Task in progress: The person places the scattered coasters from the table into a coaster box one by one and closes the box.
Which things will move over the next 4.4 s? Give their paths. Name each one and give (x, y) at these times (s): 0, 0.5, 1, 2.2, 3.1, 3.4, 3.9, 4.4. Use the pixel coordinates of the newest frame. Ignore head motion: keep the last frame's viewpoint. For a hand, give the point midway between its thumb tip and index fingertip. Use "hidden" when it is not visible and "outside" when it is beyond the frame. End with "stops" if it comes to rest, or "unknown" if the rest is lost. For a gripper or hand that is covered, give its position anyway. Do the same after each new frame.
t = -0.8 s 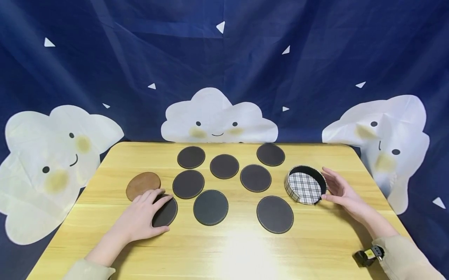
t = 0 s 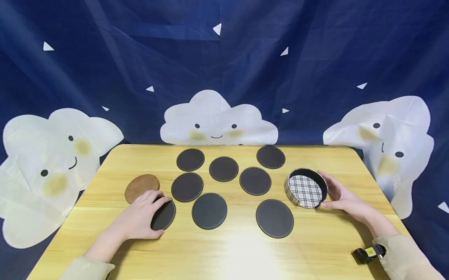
black round coaster: (159, 213) (162, 212) (169, 205) (205, 184) (252, 174) (269, 175) (293, 179) (310, 187)
left hand: (165, 216) (167, 213) (174, 205) (212, 187) (259, 179) (275, 179) (300, 184) (317, 194)

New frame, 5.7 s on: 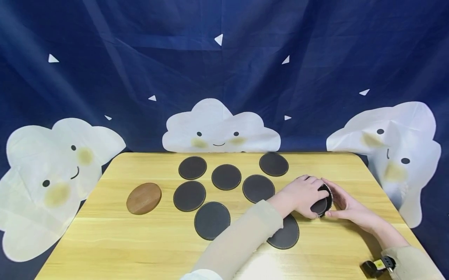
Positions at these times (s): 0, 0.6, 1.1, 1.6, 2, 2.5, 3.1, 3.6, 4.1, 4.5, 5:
left hand: (323, 207) (315, 205) (297, 204) (261, 187) (237, 177) (215, 173) (204, 169) stops

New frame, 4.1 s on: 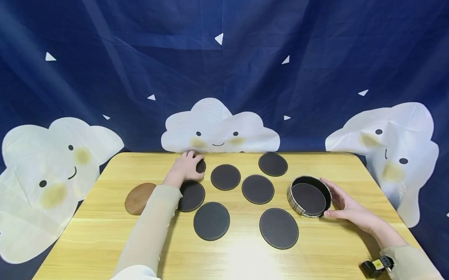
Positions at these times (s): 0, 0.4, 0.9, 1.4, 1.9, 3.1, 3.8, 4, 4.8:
black round coaster: (192, 166) (192, 166) (194, 164) (204, 163) (224, 162) (269, 171) (292, 182) (299, 184) (311, 189)
left hand: (201, 166) (200, 167) (202, 168) (214, 166) (233, 168) (278, 178) (303, 190) (309, 192) (320, 197)

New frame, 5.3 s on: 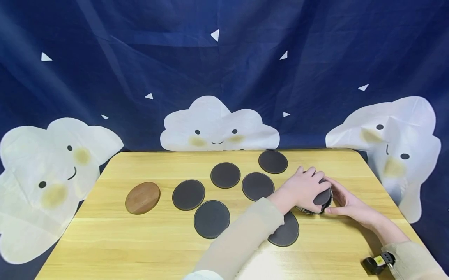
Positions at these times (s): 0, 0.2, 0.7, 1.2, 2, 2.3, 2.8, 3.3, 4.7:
left hand: (326, 198) (326, 200) (325, 200) (324, 196) (312, 190) (301, 190) (280, 195) (262, 196) (219, 195)

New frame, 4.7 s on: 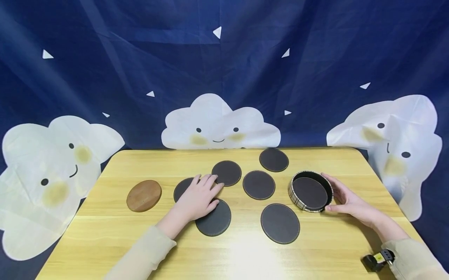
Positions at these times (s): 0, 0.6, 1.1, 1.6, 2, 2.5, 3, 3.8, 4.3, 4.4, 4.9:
black round coaster: (189, 192) (189, 192) (191, 192) (191, 191) (190, 191) (196, 189) (212, 187) (238, 182) (256, 183) (260, 183) (279, 184)
left hand: (220, 194) (201, 196) (201, 195) (200, 195) (199, 195) (206, 192) (222, 190) (248, 187) (265, 189) (268, 189) (288, 191)

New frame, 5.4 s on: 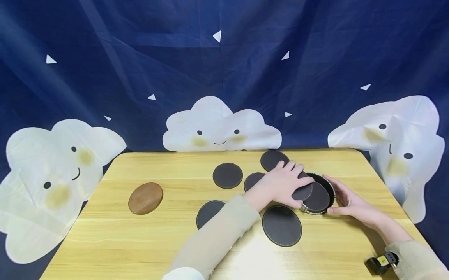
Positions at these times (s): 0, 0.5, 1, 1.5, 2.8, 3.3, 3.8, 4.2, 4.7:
black round coaster: (297, 186) (313, 190) (317, 191) (317, 193) (313, 195) stops
left hand: (308, 193) (323, 198) (328, 199) (328, 202) (316, 203) (300, 211) (268, 218) (248, 221) (236, 223)

